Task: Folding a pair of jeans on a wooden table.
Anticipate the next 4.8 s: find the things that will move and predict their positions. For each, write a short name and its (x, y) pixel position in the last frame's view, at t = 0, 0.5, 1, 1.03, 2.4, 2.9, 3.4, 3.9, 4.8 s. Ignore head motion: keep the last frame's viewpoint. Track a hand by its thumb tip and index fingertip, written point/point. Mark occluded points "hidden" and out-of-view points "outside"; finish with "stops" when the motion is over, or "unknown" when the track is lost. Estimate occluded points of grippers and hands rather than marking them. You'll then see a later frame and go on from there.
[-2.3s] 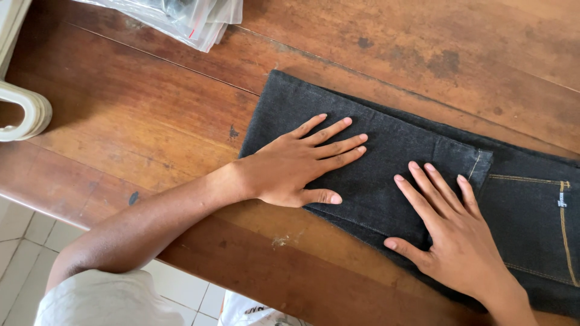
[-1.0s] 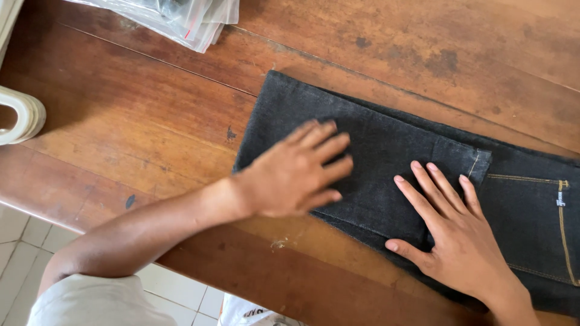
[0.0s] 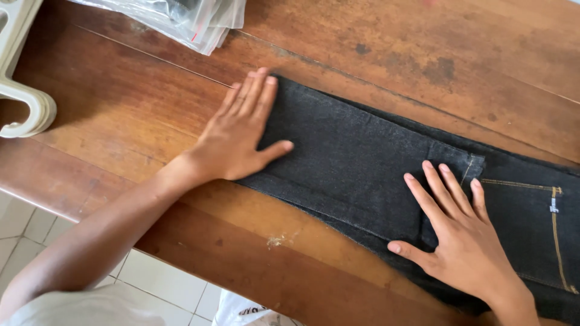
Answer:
black jeans with tan patch: (412, 187) (412, 187) (412, 187) (412, 187) (412, 187) (428, 188) (433, 188) (436, 187) (421, 187)
left hand: (289, 140)/(272, 78) (289, 208)/(301, 155) (247, 194)/(266, 127) (245, 194)/(263, 127) (312, 151)/(302, 90) (331, 194)/(348, 144) (322, 171)/(330, 115) (322, 174)/(331, 116) (341, 246)/(369, 195)
right hand: (391, 247)/(412, 177) (394, 248)/(413, 180) (394, 248)/(412, 178) (395, 248)/(411, 178) (439, 204)/(488, 161) (457, 199)/(489, 185) (466, 197)/(510, 174) (473, 191)/(524, 156) (403, 241)/(414, 179)

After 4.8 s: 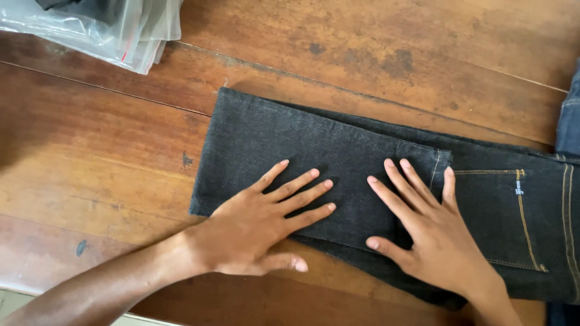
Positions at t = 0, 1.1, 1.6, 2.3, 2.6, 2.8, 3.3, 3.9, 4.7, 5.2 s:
left hand: (305, 265)/(329, 205) (284, 185)/(270, 113) (358, 228)/(366, 150) (331, 203)/(323, 126) (332, 194)/(330, 124) (265, 157)/(250, 95) (264, 197)/(267, 139) (269, 200)/(269, 137) (258, 198)/(264, 140) (261, 198)/(259, 135)
right hand: (369, 244)/(373, 181) (363, 233)/(378, 171) (358, 222)/(386, 155) (352, 214)/(384, 145) (345, 209)/(369, 138) (350, 211)/(375, 141) (274, 243)/(276, 165) (382, 222)/(404, 159) (365, 227)/(371, 165) (280, 204)/(282, 139)

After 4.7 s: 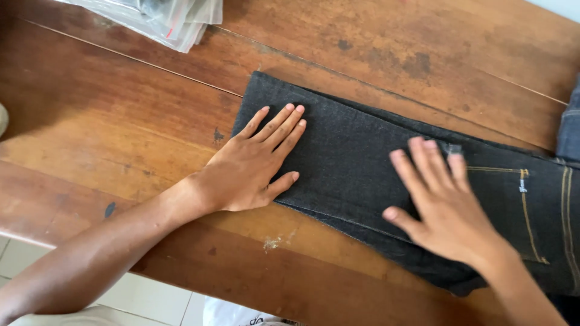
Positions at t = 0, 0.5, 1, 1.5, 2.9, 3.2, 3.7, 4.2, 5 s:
black jeans with tan patch: (403, 179) (403, 179) (403, 179) (403, 179) (403, 179) (403, 179) (403, 179) (403, 179) (416, 177)
left hand: (292, 175)/(301, 121) (295, 176)/(297, 117) (318, 188)/(327, 129) (293, 136)/(280, 75) (359, 187)/(366, 129) (296, 158)/(286, 95) (320, 196)/(339, 142) (330, 188)/(341, 134) (370, 205)/(383, 141)
right hand: (386, 211)/(395, 153) (309, 184)/(316, 124) (362, 198)/(383, 136) (354, 202)/(369, 140) (362, 198)/(383, 136) (360, 203)/(383, 136) (368, 208)/(375, 151) (424, 166)/(477, 130) (373, 229)/(401, 167)

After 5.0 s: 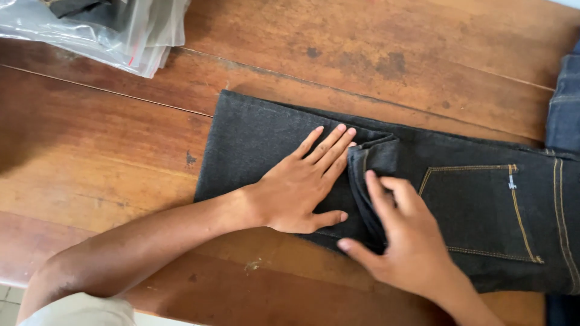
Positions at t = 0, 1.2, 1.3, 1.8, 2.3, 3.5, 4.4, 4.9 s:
black jeans with tan patch: (390, 181) (393, 183) (393, 183) (393, 183) (393, 183) (393, 183) (407, 188) (410, 213)
left hand: (342, 217)/(351, 147) (341, 215)/(364, 165) (342, 215)/(364, 165) (342, 213)/(365, 164) (342, 214)/(366, 167) (250, 161)/(253, 105) (377, 257)/(407, 196) (320, 143)/(351, 141)
right hand: (349, 239)/(372, 173) (378, 215)/(396, 155) (380, 213)/(402, 154) (415, 179)/(419, 142) (407, 191)/(405, 173) (502, 233)/outside outside (547, 238)/(578, 220)

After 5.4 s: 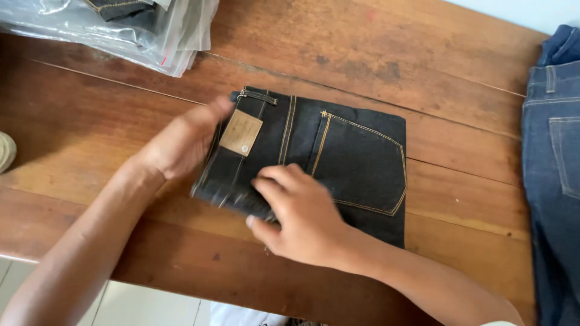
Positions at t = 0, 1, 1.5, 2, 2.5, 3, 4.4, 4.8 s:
black jeans with tan patch: (313, 168) (318, 174) (350, 185) (346, 174) (353, 174) (352, 171) (356, 164) (364, 162)
left hand: (223, 106)/(254, 107) (250, 135)/(233, 113) (291, 105)/(294, 106) (297, 86)/(303, 84) (322, 84)/(328, 83) (304, 111)/(304, 105) (301, 169)/(299, 144) (328, 192)/(328, 170)
right hand: (259, 221)/(257, 182) (362, 128)/(381, 122) (332, 108)/(335, 102) (326, 90)/(322, 90) (350, 115)/(341, 105) (341, 102)/(344, 103) (339, 106)/(342, 96) (351, 119)/(345, 100)

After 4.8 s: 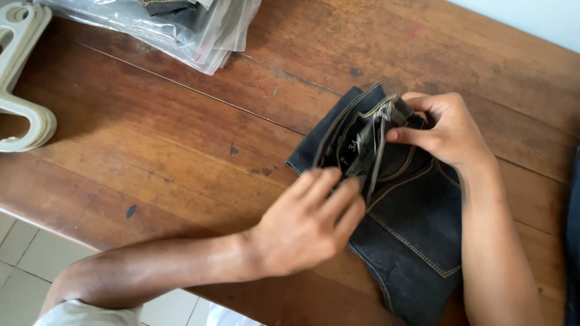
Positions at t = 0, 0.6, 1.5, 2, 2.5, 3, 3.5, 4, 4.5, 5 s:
black jeans with tan patch: (394, 190) (394, 193) (391, 192) (389, 192) (384, 191) (389, 201) (388, 201) (387, 196) (390, 191) (410, 173)
left hand: (351, 219)/(355, 197) (340, 197)/(341, 186) (334, 209)/(344, 185) (336, 199)/(329, 153) (322, 185)/(324, 175) (321, 174)/(299, 167) (314, 178)/(287, 174) (321, 178)/(311, 179) (302, 151)/(283, 149) (313, 163)/(314, 124)
right hand: (388, 140)/(385, 118) (388, 141)/(382, 118) (396, 145)/(388, 121) (394, 127)/(393, 119) (387, 114)/(397, 131) (364, 121)/(380, 128) (359, 132)/(371, 123) (376, 131)/(376, 125) (379, 121)/(386, 110) (472, 102)/(477, 87)

